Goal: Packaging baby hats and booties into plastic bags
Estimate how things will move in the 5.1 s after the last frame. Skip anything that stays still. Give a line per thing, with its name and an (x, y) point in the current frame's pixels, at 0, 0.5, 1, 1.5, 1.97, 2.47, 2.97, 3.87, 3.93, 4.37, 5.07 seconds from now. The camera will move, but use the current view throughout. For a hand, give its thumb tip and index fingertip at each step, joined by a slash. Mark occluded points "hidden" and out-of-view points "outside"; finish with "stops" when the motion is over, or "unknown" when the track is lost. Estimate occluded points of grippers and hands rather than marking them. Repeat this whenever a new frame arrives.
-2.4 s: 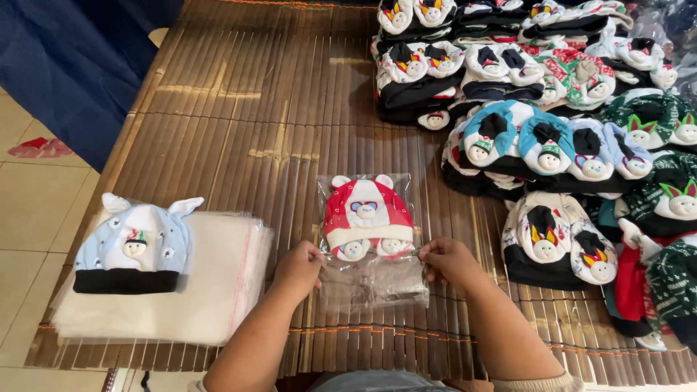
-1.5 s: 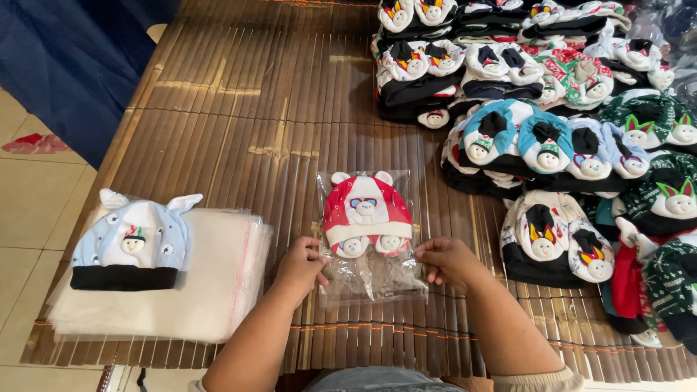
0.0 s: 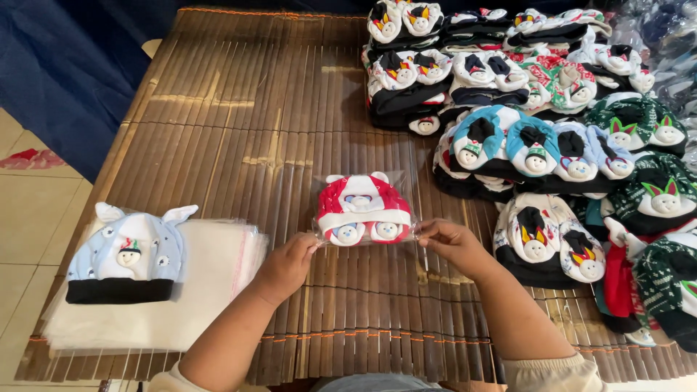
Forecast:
clear plastic bag with red bear hat and booties: (364, 210) (368, 216) (367, 216) (369, 221) (368, 223) (369, 223) (370, 221) hidden hidden hidden (373, 218)
left hand: (315, 249)/(316, 242) (316, 259)/(320, 236) (318, 246)/(312, 227) (316, 246)/(311, 232) (318, 238)/(312, 224) (320, 215)/(315, 207) (324, 213)/(318, 196) unknown
right hand: (419, 244)/(421, 240) (415, 262)/(415, 257) (413, 247)/(417, 247) (417, 249)/(423, 249) (416, 241)/(423, 242) (415, 210)/(419, 216) (420, 211)/(429, 213) unknown

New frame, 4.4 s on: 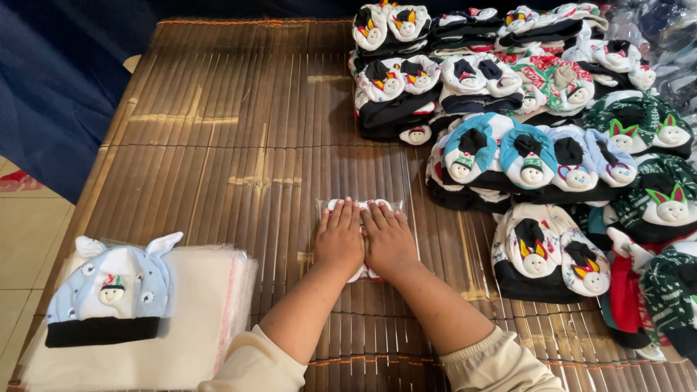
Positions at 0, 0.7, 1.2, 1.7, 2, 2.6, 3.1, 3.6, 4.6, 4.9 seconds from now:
clear plastic bag with red bear hat and booties: hidden (361, 235) (363, 238) (360, 244) (358, 243) (354, 251) (353, 259) (351, 260) (301, 213) (256, 179)

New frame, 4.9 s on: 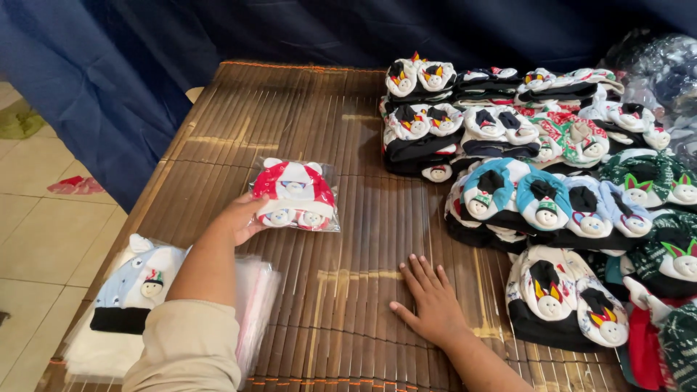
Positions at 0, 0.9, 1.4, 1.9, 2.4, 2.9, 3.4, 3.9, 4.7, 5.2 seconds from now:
clear plastic bag with red bear hat and booties: (294, 196) (284, 200) (280, 197) (273, 193) (254, 191) (246, 191) stops
white bunny hat with black brim: (559, 304) (559, 304) (559, 304) (559, 304) (559, 304) (559, 304) (559, 304) (554, 293) (559, 293) (542, 285)
white bunny bootie: (548, 290) (548, 290) (548, 290) (548, 290) (548, 290) (548, 290) (548, 290) (540, 280) (547, 278) (526, 268)
white bunny bootie: (601, 317) (601, 317) (601, 317) (601, 317) (601, 317) (601, 317) (601, 317) (590, 302) (590, 300) (571, 297)
left hand: (269, 197)/(271, 196) (325, 207)/(310, 181) (324, 200)/(303, 178) (313, 197)/(294, 172) (296, 202)/(284, 174) (323, 211)/(315, 181) (449, 269)/(447, 242) (529, 287)/(506, 275) (543, 283)/(522, 264) (508, 273)/(500, 244)
right hand: (392, 304)/(403, 263) (392, 303)/(404, 261) (393, 302)/(405, 259) (396, 302)/(408, 260) (395, 303)/(407, 260) (396, 302)/(407, 261) (528, 271)/(535, 256) (610, 311)/(607, 301) (583, 297)/(620, 289) (551, 282)/(564, 272)

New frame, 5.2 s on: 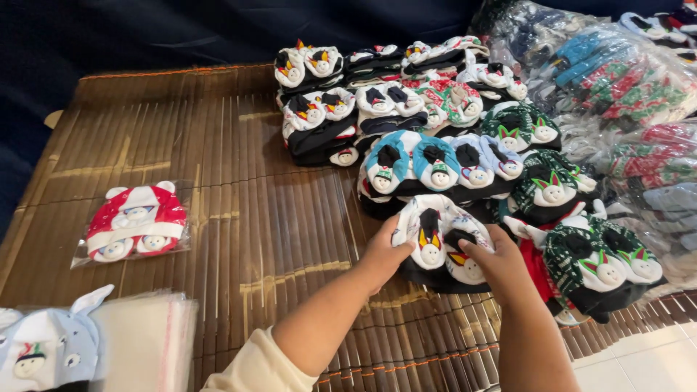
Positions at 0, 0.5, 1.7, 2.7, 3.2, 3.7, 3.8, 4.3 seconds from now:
white bunny hat with black brim: (444, 246) (299, 274) (293, 272) (293, 275) (288, 275) (293, 275) (287, 278) (287, 278)
white bunny bootie: (427, 234) (282, 272) (279, 275) (278, 272) (269, 279) (263, 275) (233, 271) (214, 277)
white bunny bootie: (466, 252) (321, 278) (310, 278) (304, 284) (310, 287) stops
left hand: (415, 242)/(406, 216) (267, 283)/(261, 249) (273, 219)/(268, 202) (294, 261)/(288, 247) (287, 305)/(286, 272) (249, 291)/(257, 273) (221, 283)/(229, 270) (223, 309)/(227, 286)
right hand: (450, 242)/(461, 230) (324, 269)/(338, 251) (314, 291)/(310, 267) (307, 302)/(307, 267) (321, 311)/(307, 272) (335, 309)/(309, 274) stops

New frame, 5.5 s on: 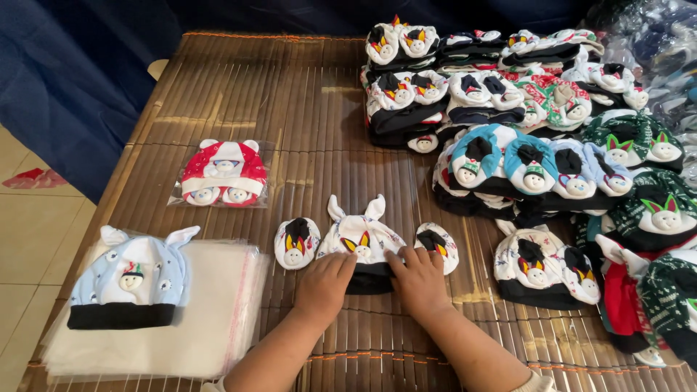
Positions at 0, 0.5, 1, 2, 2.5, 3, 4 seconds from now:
white bunny hat with black brim: (359, 252) (371, 231) (372, 210) (365, 251) (361, 246) (368, 247) (367, 250)
left hand: (346, 270)/(353, 258) (322, 240)/(331, 228) (331, 224)/(332, 221) (333, 292)/(338, 283) (380, 283)/(378, 251) (371, 290)/(380, 255) (368, 281)/(381, 254)
right hand: (391, 276)/(389, 250) (437, 234)/(418, 222) (429, 226)/(409, 214) (413, 286)/(405, 277) (367, 233)/(368, 210) (396, 213)/(388, 202) (433, 279)/(424, 251)

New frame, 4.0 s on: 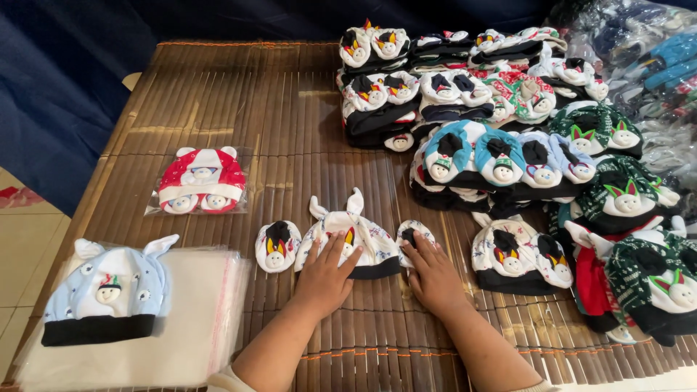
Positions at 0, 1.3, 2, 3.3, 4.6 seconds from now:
white bunny hat with black brim: (347, 245) (351, 229) (354, 234) (351, 237) (357, 235)
white bunny bootie: (278, 246) (278, 246) (278, 246) (278, 246) (302, 222)
white bunny bootie: (414, 242) (367, 257) (374, 264) (379, 270) (379, 270)
left hand: (349, 275)/(361, 248) (350, 227)/(354, 219) (337, 252)/(340, 252) (314, 261)/(316, 263) (318, 260)/(319, 261)
right hand: (412, 270)/(403, 243) (366, 280)/(351, 261) (387, 273)/(381, 264) (397, 268)/(396, 262) (317, 221)/(314, 211)

